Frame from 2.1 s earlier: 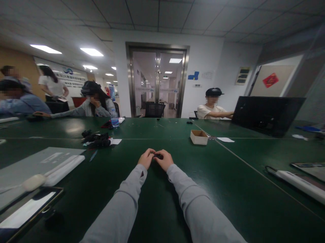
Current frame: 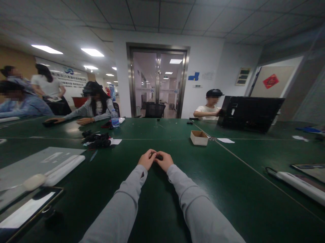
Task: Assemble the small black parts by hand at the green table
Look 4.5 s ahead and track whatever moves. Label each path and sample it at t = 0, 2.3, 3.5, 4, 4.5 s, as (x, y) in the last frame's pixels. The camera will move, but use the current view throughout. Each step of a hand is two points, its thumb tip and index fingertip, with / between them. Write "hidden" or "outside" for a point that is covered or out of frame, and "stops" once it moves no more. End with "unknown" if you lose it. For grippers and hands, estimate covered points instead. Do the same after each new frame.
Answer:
small black part with metal screw: (51, 217) (135, 158) (153, 157) (152, 156) (154, 152)
left hand: (155, 154)/(156, 154) (141, 158)/(140, 158) (157, 157)/(158, 157) (157, 155)/(156, 155) (154, 147)/(153, 149)

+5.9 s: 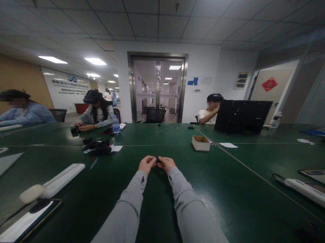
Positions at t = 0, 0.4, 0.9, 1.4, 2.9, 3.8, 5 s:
left hand: (157, 159)/(155, 159) (157, 158)/(155, 160) (157, 157)/(155, 161) (155, 156)/(154, 165) (156, 158)/(155, 166) (156, 159)/(154, 158) (155, 160)/(153, 162)

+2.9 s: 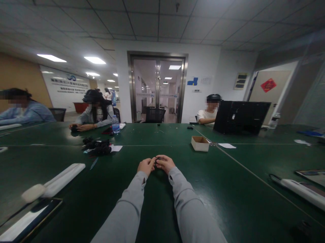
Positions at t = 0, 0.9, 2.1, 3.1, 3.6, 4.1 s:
left hand: (155, 158)/(154, 166) (155, 159)/(154, 158) (154, 160)/(153, 162) (153, 157)/(152, 168) (156, 161)/(154, 159) (153, 159)/(153, 158)
right hand: (156, 161)/(157, 157) (158, 154)/(159, 160) (157, 157)/(158, 159) (156, 159)/(156, 158) (159, 155)/(160, 158) (157, 156)/(158, 158)

